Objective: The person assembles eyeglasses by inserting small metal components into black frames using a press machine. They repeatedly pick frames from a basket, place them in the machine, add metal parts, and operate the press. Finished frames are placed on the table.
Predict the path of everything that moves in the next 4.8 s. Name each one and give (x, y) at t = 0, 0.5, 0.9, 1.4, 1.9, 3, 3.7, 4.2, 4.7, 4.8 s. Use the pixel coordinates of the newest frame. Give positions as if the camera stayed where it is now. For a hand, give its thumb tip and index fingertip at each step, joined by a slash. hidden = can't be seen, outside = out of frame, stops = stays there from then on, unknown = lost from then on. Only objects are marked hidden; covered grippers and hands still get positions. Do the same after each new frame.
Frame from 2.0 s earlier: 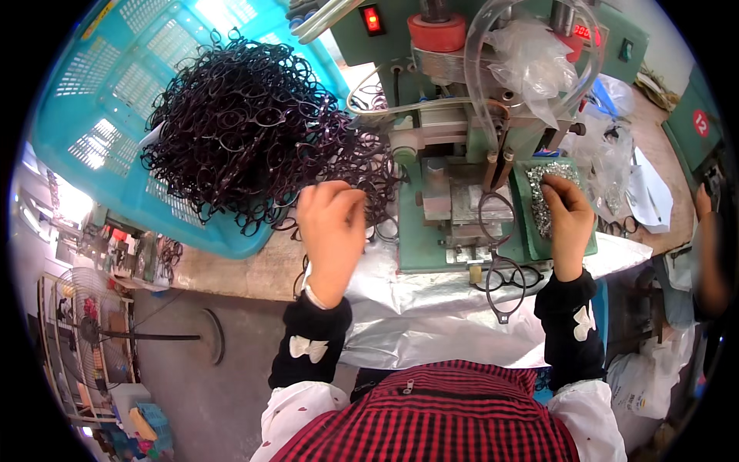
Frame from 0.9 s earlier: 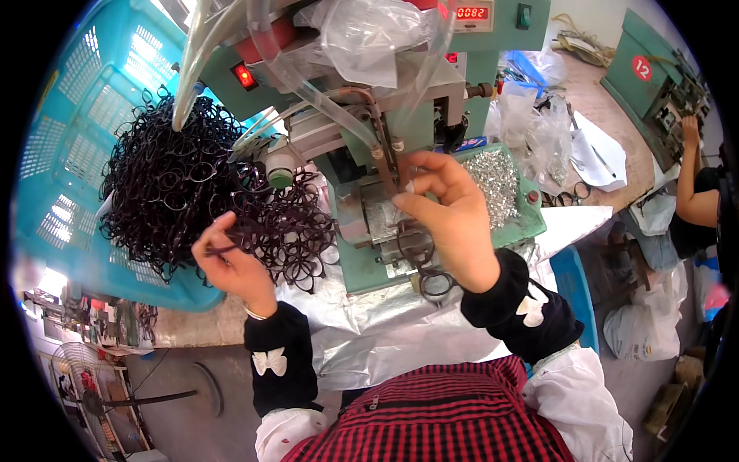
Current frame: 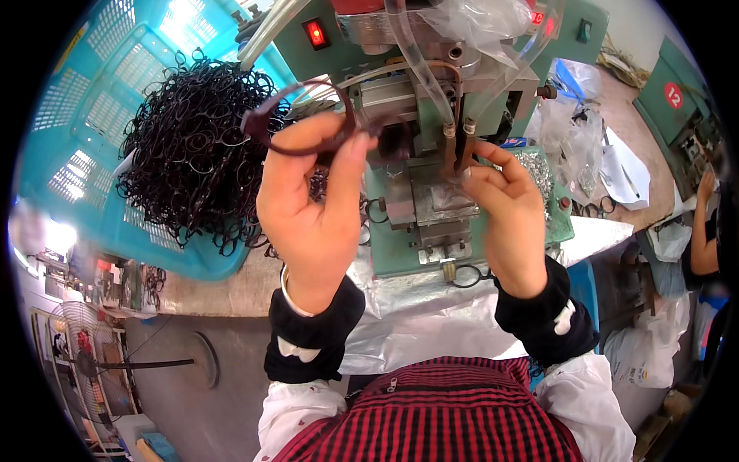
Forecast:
dark eyeglass frame: (346, 125) (463, 251) (460, 289) (470, 253) (470, 253) hidden hidden hidden hidden hidden
dark eyeglass frame: hidden hidden hidden hidden (270, 179) (469, 267) (484, 273) hidden hidden hidden
left hand: (355, 143)/(338, 118) (446, 232)/(470, 247) (413, 290)/(422, 293) (279, 205)/(279, 193) (276, 196)/(278, 188) (460, 249)/(481, 269) (444, 265)/(450, 276) unknown
right hand: (467, 185)/(473, 149) (532, 189)/(536, 183) (574, 175)/(574, 170) (602, 165)/(603, 162) (533, 213)/(531, 201) (539, 221)/(545, 214) (549, 197)/(552, 197) (485, 185)/(490, 177) (499, 186)/(499, 175) (505, 192)/(505, 181)

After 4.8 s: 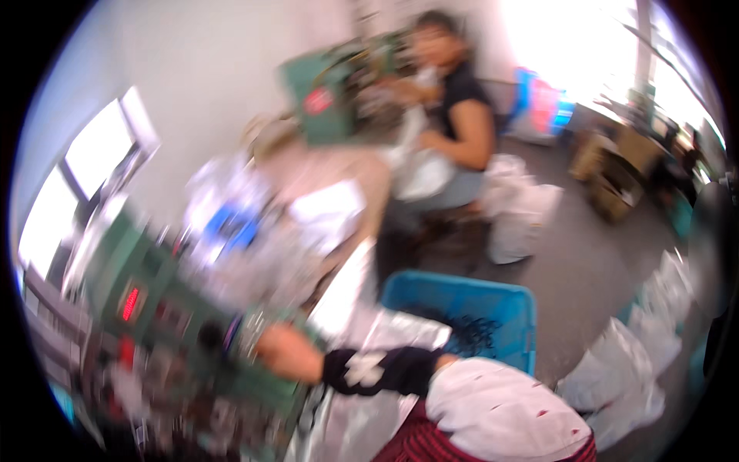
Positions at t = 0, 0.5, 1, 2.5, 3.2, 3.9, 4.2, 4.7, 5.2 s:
dark eyeglass frame: hidden outside (261, 447) (262, 426) (262, 426) (262, 426) (262, 426) hidden hidden
dark eyeglass frame: hidden hidden hidden hidden hidden (161, 446) (161, 445) (254, 437) (256, 439)
left hand: outside outside (255, 456)/(251, 458) outside outside (159, 454)/(153, 452) (158, 452)/(153, 450) (272, 444)/(266, 445) (280, 443)/(269, 441)
right hand: (264, 357)/(256, 352) (222, 409)/(205, 385) (291, 363)/(276, 347) (264, 363)/(254, 358) (223, 408)/(207, 383) (216, 412)/(204, 388) (218, 412)/(209, 390) (293, 345)/(289, 340) (264, 348)/(256, 343)

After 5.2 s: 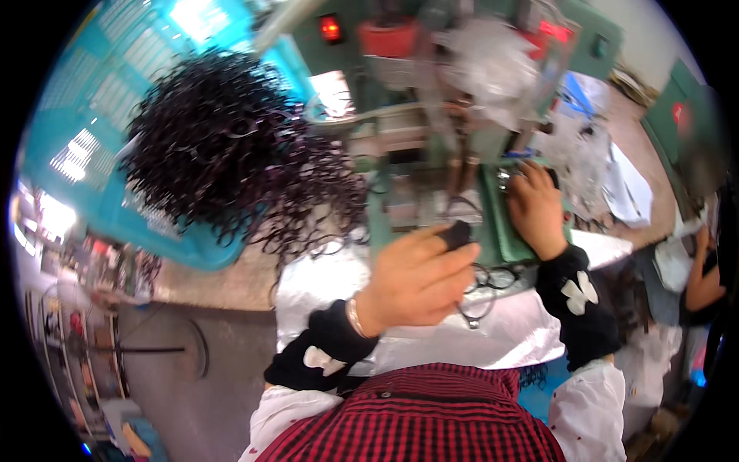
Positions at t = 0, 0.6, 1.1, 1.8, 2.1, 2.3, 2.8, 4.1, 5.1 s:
dark eyeglass frame: hidden hidden (311, 217) (346, 139) (460, 272) (448, 263) (448, 255) (463, 258) (463, 258)
left hand: (465, 286)/(465, 274) (361, 174)/(356, 189) (317, 204)/(297, 172) (333, 157)/(330, 135) (439, 272)/(457, 276) (445, 268)/(452, 268) (431, 282)/(445, 266) (337, 200)/(341, 185) (461, 268)/(473, 268)
right hand: (516, 196)/(517, 185) (523, 179)/(522, 172) (519, 221)/(518, 206) (461, 194)/(475, 160) (528, 211)/(536, 198) (520, 196)/(526, 194) (557, 195)/(557, 190) (469, 189)/(482, 157) (538, 197)/(541, 194)

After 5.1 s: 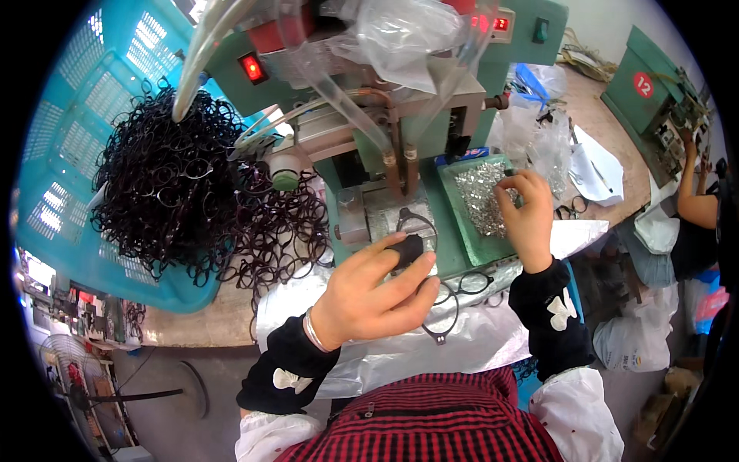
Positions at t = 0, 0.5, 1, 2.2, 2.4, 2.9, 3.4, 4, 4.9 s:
dark eyeglass frame: hidden hidden hidden (277, 174) (382, 260) (428, 270) (434, 284) stops
dark eyeglass frame: hidden hidden hidden hidden hidden hidden hidden (260, 230) (291, 175)
left hand: (423, 282)/(433, 282) (400, 335)/(406, 327) (278, 253)/(272, 261) (268, 199)/(262, 181) (371, 288)/(373, 282) (421, 289)/(424, 283) (283, 298)/(274, 292) (247, 243)/(249, 233) (269, 190)/(266, 184)
right hand: (500, 195)/(502, 191) (493, 199)/(497, 190) (492, 187)/(489, 178) (413, 216)/(427, 166) (472, 235)/(469, 208) (496, 205)/(500, 202) (503, 211)/(502, 202) (536, 241)/(538, 233) (410, 208)/(418, 173)

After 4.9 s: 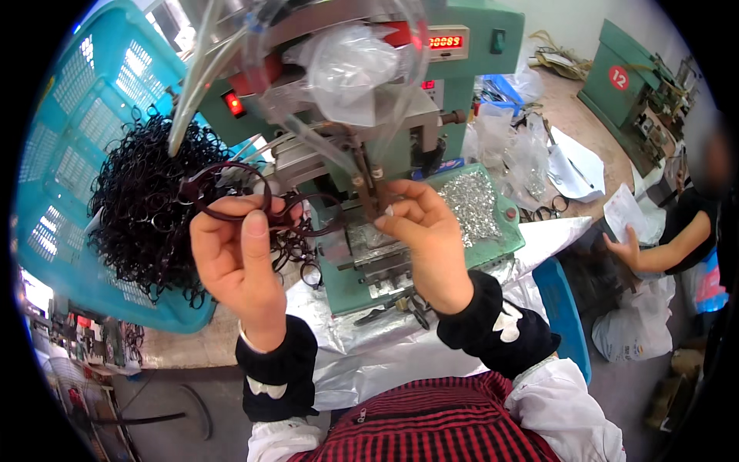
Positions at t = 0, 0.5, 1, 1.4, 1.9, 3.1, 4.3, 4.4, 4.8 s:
dark eyeglass frame: (268, 201) (262, 295) (237, 316) (251, 373) (418, 423) hidden (351, 361) (358, 378) (369, 370)
white paper slip: (624, 216) (624, 216) (630, 200) (594, 264) (450, 448) (433, 384) hidden hidden hidden
left hand: (249, 216)/(247, 211) (219, 309)/(219, 280) (219, 317)/(215, 292) (226, 380)/(226, 357) (420, 431)/(418, 416) (402, 416)/(386, 414) (367, 350)/(367, 361) (381, 370)/(377, 381) (389, 360)/(389, 367)
right hand: (382, 224)/(388, 190) (476, 230)/(491, 187) (623, 215)/(622, 217) (597, 279)/(593, 269) (474, 448)/(463, 435) (447, 360)/(429, 353) (419, 381)/(416, 375) (419, 390)/(417, 383) (418, 390)/(423, 384)

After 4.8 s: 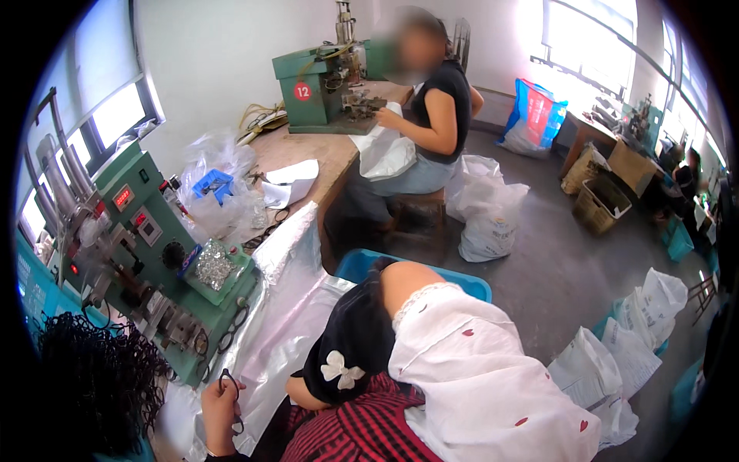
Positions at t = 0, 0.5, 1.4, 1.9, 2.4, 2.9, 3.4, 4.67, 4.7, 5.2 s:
dark eyeglass frame: (231, 401) (224, 407) (183, 348) (178, 317) (178, 315) (178, 315) (178, 315) hidden hidden hidden
dark eyeglass frame: hidden hidden hidden hidden hidden hidden (121, 378) (178, 316) (178, 317) (187, 340)
left hand: (233, 384)/(240, 391) (224, 391)/(231, 396) (185, 353)/(181, 340) (184, 325)/(179, 309) (182, 358)/(176, 344) (157, 368)/(154, 370) (127, 381)/(120, 383) (169, 311)/(186, 314) (169, 311)/(186, 313) (176, 342)/(189, 348)
right hand: (312, 408)/(310, 401) (306, 399)/(305, 396) (248, 286)/(246, 275) (217, 259)/(217, 254) (216, 268)/(210, 259) (211, 268)/(210, 264) (209, 277)/(207, 273) (219, 266)/(216, 258) (219, 266)/(215, 259) (211, 276)/(210, 273)

